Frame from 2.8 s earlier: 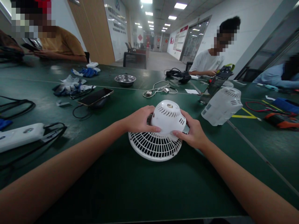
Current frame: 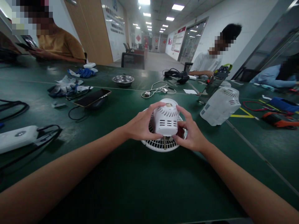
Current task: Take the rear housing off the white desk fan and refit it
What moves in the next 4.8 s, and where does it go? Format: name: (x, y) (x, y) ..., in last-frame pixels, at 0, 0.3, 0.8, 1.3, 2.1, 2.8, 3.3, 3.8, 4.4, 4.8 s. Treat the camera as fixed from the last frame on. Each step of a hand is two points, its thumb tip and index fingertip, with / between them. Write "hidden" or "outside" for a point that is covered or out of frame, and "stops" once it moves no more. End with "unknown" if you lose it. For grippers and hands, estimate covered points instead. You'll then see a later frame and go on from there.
white round fan grille with motor: (163, 131) (162, 132) (162, 131) (161, 128) (171, 113) (167, 116) (166, 117) (162, 116) stops
small white vented rear motor housing: (166, 119) (166, 120) (166, 120) (172, 115) (179, 110) (177, 114) (193, 111) (194, 113) (194, 113) hidden
large white plastic fan base: (221, 106) (221, 106) (221, 106) (221, 106) (221, 106) (221, 106) (221, 106) (223, 106) (236, 92) (205, 95)
left hand: (161, 137)/(165, 104) (159, 140)/(164, 105) (160, 142)/(162, 106) (145, 109)/(147, 105) (147, 109)/(148, 106) (150, 116)/(149, 118) (149, 115)/(147, 120) (147, 115)/(146, 118) stops
right hand: (171, 137)/(176, 106) (171, 138)/(173, 109) (170, 138)/(173, 107) (184, 125)/(184, 101) (185, 116)/(175, 113) (181, 116)/(173, 114) (192, 113)/(198, 107) (217, 109)/(241, 98) (214, 103)/(235, 101) (193, 109)/(208, 104)

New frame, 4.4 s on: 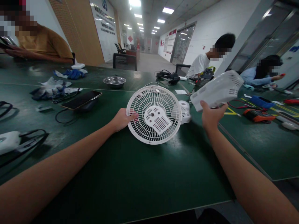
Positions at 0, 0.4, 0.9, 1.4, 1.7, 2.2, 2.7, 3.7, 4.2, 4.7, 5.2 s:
small white vented rear motor housing: (184, 112) hidden hidden hidden hidden hidden hidden (182, 102) (171, 106) hidden hidden
large white plastic fan base: (217, 91) (191, 95) (206, 99) (205, 98) (205, 98) (207, 99) (207, 101) (206, 104) stops
right hand: (200, 102)/(217, 100) (181, 107)/(195, 103) (199, 106)/(215, 101) (193, 113)/(214, 103) (193, 114)/(213, 103) (203, 108)/(221, 100) unknown

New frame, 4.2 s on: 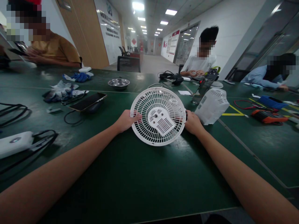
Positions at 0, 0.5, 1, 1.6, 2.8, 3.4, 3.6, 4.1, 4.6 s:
white round fan grille with motor: (158, 117) (157, 117) (158, 115) (153, 122) (149, 127) (149, 128) (149, 127) (149, 128) (148, 132)
small white vented rear motor housing: (175, 108) hidden hidden (179, 107) (177, 109) (171, 106) (161, 110) (159, 114) (160, 115)
left hand: (141, 116)/(141, 120) (142, 116)/(140, 119) (142, 115)/(141, 119) (123, 100)/(139, 111) (138, 112)/(141, 114) (137, 112)/(141, 114) (138, 112)/(141, 113) (139, 111)/(142, 111) (152, 128)/(152, 111)
right hand: (178, 116)/(182, 112) (174, 115)/(170, 120) (171, 116)/(164, 118) (171, 121)/(172, 116) (177, 118)/(183, 105) (180, 109)/(179, 104) (164, 124)/(174, 103) (163, 129)/(168, 106) (165, 130)/(167, 107)

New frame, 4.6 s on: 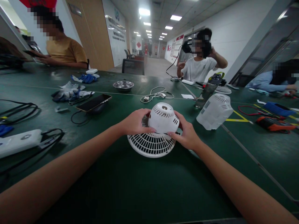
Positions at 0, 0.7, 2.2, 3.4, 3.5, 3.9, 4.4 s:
white round fan grille with motor: (151, 135) (151, 141) (151, 142) (159, 137) (158, 137) (158, 137) (157, 131)
small white vented rear motor housing: (164, 119) (163, 123) (162, 124) (163, 127) (163, 127) (163, 128) (167, 119)
left hand: (156, 132)/(156, 115) (155, 136)/(158, 117) (153, 139)/(160, 118) (156, 144)/(163, 112) (155, 145)/(162, 113) (155, 147)/(162, 113) (148, 118)/(146, 103)
right hand: (168, 134)/(171, 111) (164, 137)/(169, 113) (166, 137)/(168, 115) (169, 143)/(170, 114) (168, 143)/(170, 114) (168, 145)/(169, 114) (180, 127)/(175, 111)

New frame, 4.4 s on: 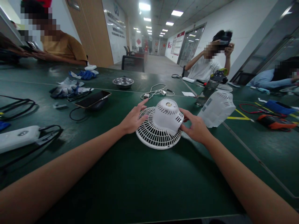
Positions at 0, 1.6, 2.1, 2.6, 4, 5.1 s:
white round fan grille with motor: (158, 128) (159, 118) (157, 117) stops
small white vented rear motor housing: (168, 116) (169, 117) (194, 111) (193, 115) hidden hidden
large white plastic fan base: (217, 109) (217, 109) (217, 109) (220, 109) (219, 103) (221, 104)
left hand: (148, 115)/(147, 99) (148, 113)/(146, 113) stops
right hand: (180, 124)/(176, 108) (172, 119)/(167, 119) (190, 116)/(199, 105) (213, 111)/(233, 101) (215, 109)/(231, 105) (223, 105)/(240, 98)

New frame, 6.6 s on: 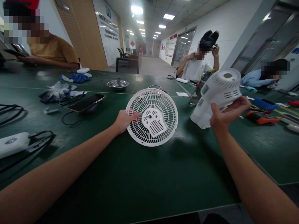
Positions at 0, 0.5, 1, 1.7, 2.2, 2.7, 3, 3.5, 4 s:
white round fan grille with motor: (152, 118) (152, 118) (152, 118) (152, 117) (154, 115) (161, 111) (152, 119) (146, 126) (146, 127)
large white plastic fan base: (216, 98) (209, 109) stops
left hand: (140, 115)/(139, 114) (140, 115)/(139, 114) (140, 114)/(139, 114) (140, 115)/(138, 115) (137, 108)/(138, 116) (124, 101)/(137, 116) (119, 100)/(135, 113) (133, 111)/(136, 114) (135, 112)/(137, 114)
right hand: (212, 105)/(236, 97) (174, 117)/(183, 109) (173, 121)/(181, 107) (165, 121)/(159, 127) (168, 118)/(159, 121) (172, 118)/(174, 116) (165, 125)/(173, 120) (165, 123)/(169, 111) (184, 109)/(184, 107)

